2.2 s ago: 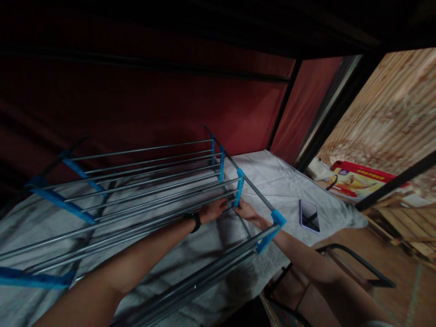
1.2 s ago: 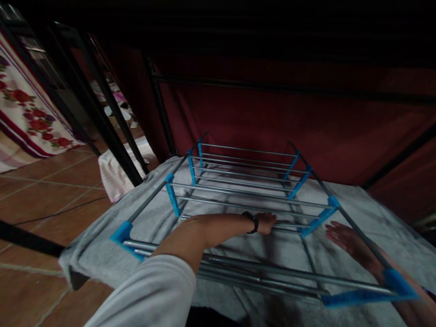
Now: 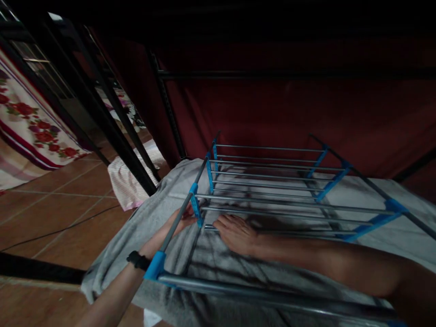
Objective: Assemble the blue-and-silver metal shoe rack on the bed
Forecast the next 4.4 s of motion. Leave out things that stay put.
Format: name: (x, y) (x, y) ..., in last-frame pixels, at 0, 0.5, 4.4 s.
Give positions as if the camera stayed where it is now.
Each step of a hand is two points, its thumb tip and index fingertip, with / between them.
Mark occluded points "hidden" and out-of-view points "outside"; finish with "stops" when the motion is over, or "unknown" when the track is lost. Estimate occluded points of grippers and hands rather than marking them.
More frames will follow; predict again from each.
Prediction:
blue-and-silver metal shoe rack: (272, 213) (272, 209) (280, 221)
right hand: (224, 229)/(216, 228) (203, 213)/(200, 207) (229, 231)/(230, 231)

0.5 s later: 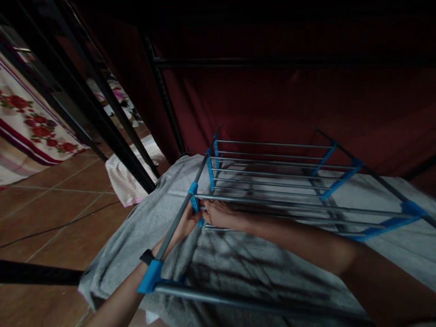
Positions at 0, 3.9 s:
blue-and-silver metal shoe rack: (276, 209) (284, 221)
right hand: (203, 213)/(201, 206) (231, 231)/(231, 231)

